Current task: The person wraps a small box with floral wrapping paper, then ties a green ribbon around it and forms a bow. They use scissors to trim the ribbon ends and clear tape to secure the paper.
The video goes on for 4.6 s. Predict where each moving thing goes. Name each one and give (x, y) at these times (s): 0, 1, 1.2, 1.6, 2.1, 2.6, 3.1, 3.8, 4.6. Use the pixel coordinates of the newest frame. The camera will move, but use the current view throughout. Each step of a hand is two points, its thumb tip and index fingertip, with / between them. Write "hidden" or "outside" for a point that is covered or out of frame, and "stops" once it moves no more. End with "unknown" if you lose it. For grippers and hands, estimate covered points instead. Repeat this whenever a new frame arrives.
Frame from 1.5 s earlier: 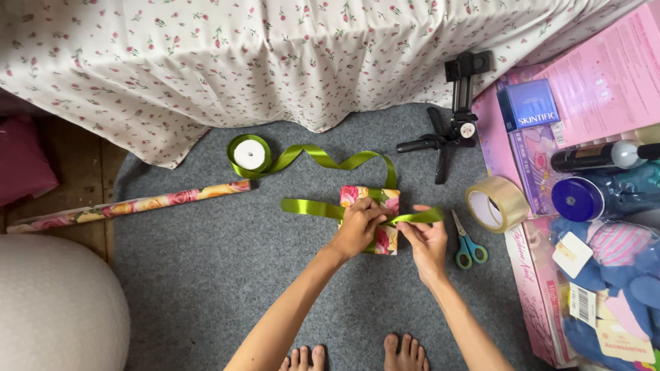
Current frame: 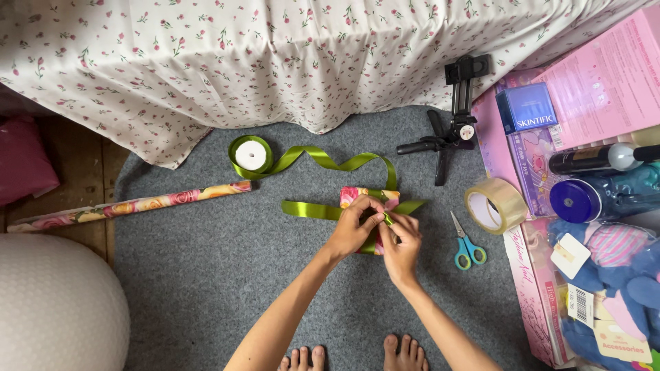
cut length of green ribbon: (386, 216) (376, 220) (375, 221) (377, 222) (375, 222) (374, 224) (373, 221) stops
left hand: (383, 216)/(382, 212) (340, 215)/(337, 218) (350, 220)/(357, 227) (366, 226)/(372, 221) (369, 222)/(366, 213) (375, 230)/(373, 217) (373, 226)/(368, 223) (372, 228)/(368, 222) (374, 219)/(371, 220)
right hand: (381, 224)/(381, 214) (397, 224)/(396, 215) (396, 223)/(396, 214) (396, 222)/(395, 215) (388, 220)/(386, 210) (378, 225)/(377, 217) (377, 230)/(378, 223) (376, 223)/(376, 217) (377, 228)/(374, 221)

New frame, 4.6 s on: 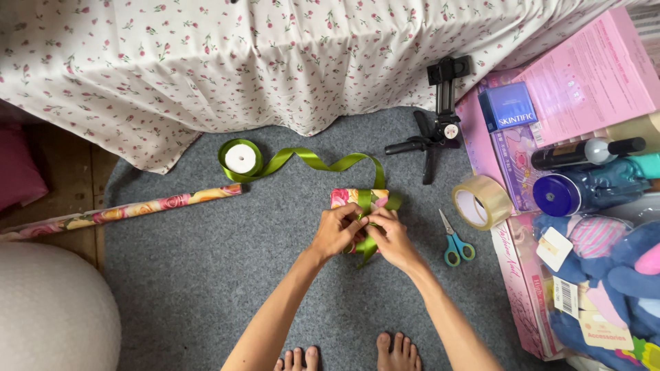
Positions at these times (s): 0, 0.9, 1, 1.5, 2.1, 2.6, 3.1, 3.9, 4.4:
left hand: (365, 219)/(362, 219) (358, 230)/(347, 216) (361, 227)/(354, 223) (356, 220)/(355, 217) (356, 221)/(354, 216) (361, 225)/(356, 220) (363, 223)/(357, 218) (357, 220)/(358, 215) (346, 221)/(346, 208)
right hand: (368, 227)/(365, 221) (360, 220)/(363, 221) (362, 219)/(364, 218) (366, 218)/(365, 217) (365, 217)/(363, 216) (366, 216)/(360, 216) (367, 213)/(362, 215) (368, 208)/(363, 212) (376, 222)/(379, 218)

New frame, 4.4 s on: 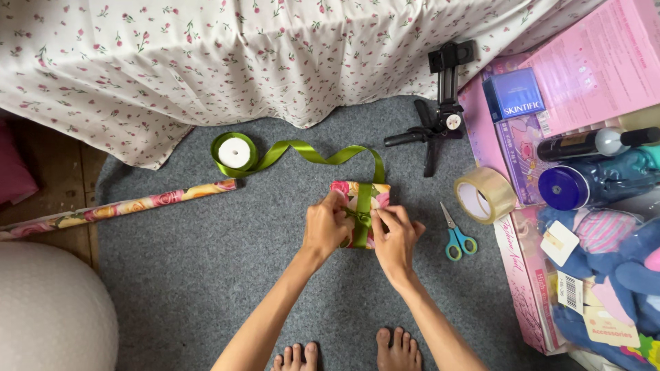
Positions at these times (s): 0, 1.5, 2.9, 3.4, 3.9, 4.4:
floral wrapped gift box: (360, 215) (360, 215) (352, 203) stops
cut length of green ribbon: (362, 216) (358, 214) (351, 202) (349, 203) (351, 203) (355, 204)
left hand: (343, 216)/(343, 203) (355, 241)/(342, 241) (334, 206)/(337, 191) (341, 199)/(338, 197) (346, 208)/(335, 210) (347, 201)/(341, 202)
right hand: (374, 217)/(377, 213) (411, 199)/(409, 182) (364, 202)/(369, 193) (355, 204)/(361, 188) (361, 202)/(369, 187) (366, 203)/(373, 191)

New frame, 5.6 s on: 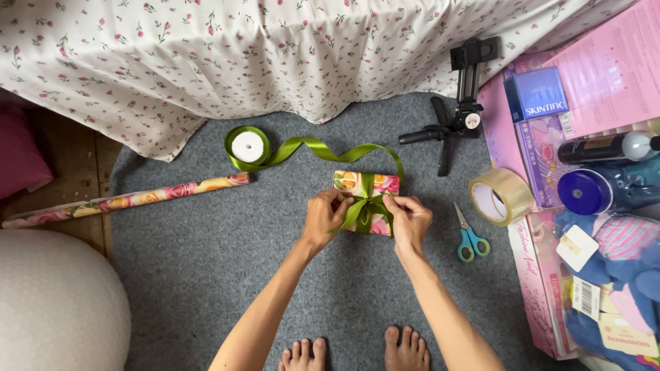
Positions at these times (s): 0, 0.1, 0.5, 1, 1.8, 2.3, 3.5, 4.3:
left hand: (349, 201)/(342, 203) (350, 201)/(343, 203) (351, 238)/(369, 218) (334, 225)/(323, 194) (346, 214)/(336, 188) (343, 215)/(318, 196) (354, 257)/(373, 241) (362, 238)/(377, 253)
right hand: (385, 197)/(387, 197) (385, 198)/(388, 198) (376, 220)/(380, 210) (393, 221)/(389, 212) (389, 213)/(398, 193) (418, 216)/(421, 196) (376, 240)/(371, 218) (378, 233)/(370, 221)

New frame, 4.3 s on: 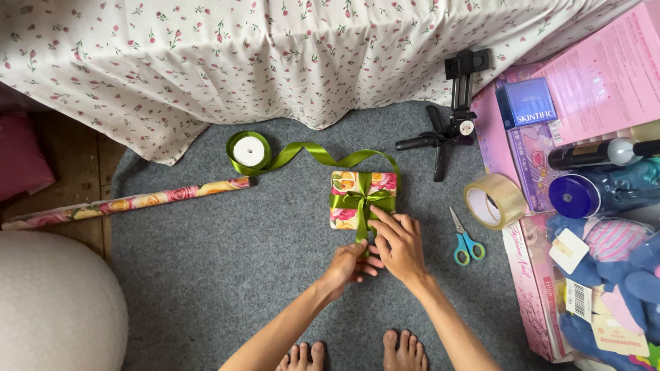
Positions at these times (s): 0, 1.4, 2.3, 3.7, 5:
spool of green ribbon: (249, 151) (280, 148) (374, 195) (374, 262) (369, 227)
left hand: (362, 239)/(377, 254) (300, 174)/(272, 114) (361, 195)/(363, 179) (365, 249)/(371, 239) (368, 229)/(374, 228)
right hand: (378, 234)/(371, 222) (390, 184)/(397, 170) (439, 197)/(434, 189) (403, 279)/(413, 269) (378, 253)/(386, 232)

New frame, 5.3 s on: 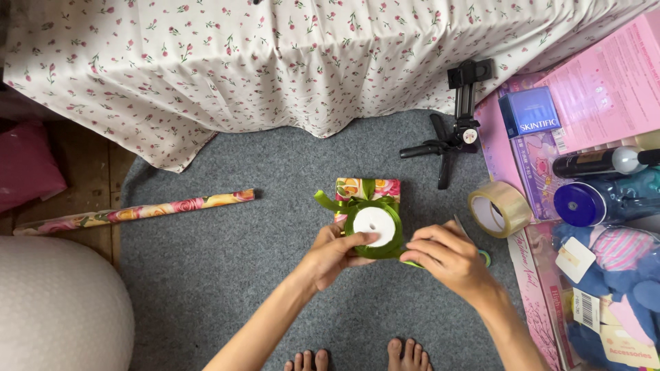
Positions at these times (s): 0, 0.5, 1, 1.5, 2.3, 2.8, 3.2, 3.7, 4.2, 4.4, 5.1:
spool of green ribbon: (373, 229) (376, 270) (389, 258) (397, 259) (377, 231) (384, 235) (391, 235) (388, 232) (385, 230) (384, 228) (372, 222)
left hand: (373, 236)/(374, 228) (370, 269)/(382, 242) (382, 248)/(390, 231) (393, 245)/(397, 230) (377, 225)/(375, 214) (381, 228)/(378, 215) (387, 228)/(395, 210) (381, 224)/(381, 210) (403, 253)/(390, 204) (402, 250)/(386, 205) (384, 234)/(375, 200)
right hand: (402, 262)/(410, 250) (422, 265)/(426, 257) (422, 247)/(430, 239) (430, 243)/(436, 233) (407, 238)/(422, 227) (423, 235)/(430, 224) (419, 230)/(427, 220) (415, 230)/(403, 200) (412, 238)/(405, 213) (409, 233)/(403, 211) (475, 132)/(480, 130)

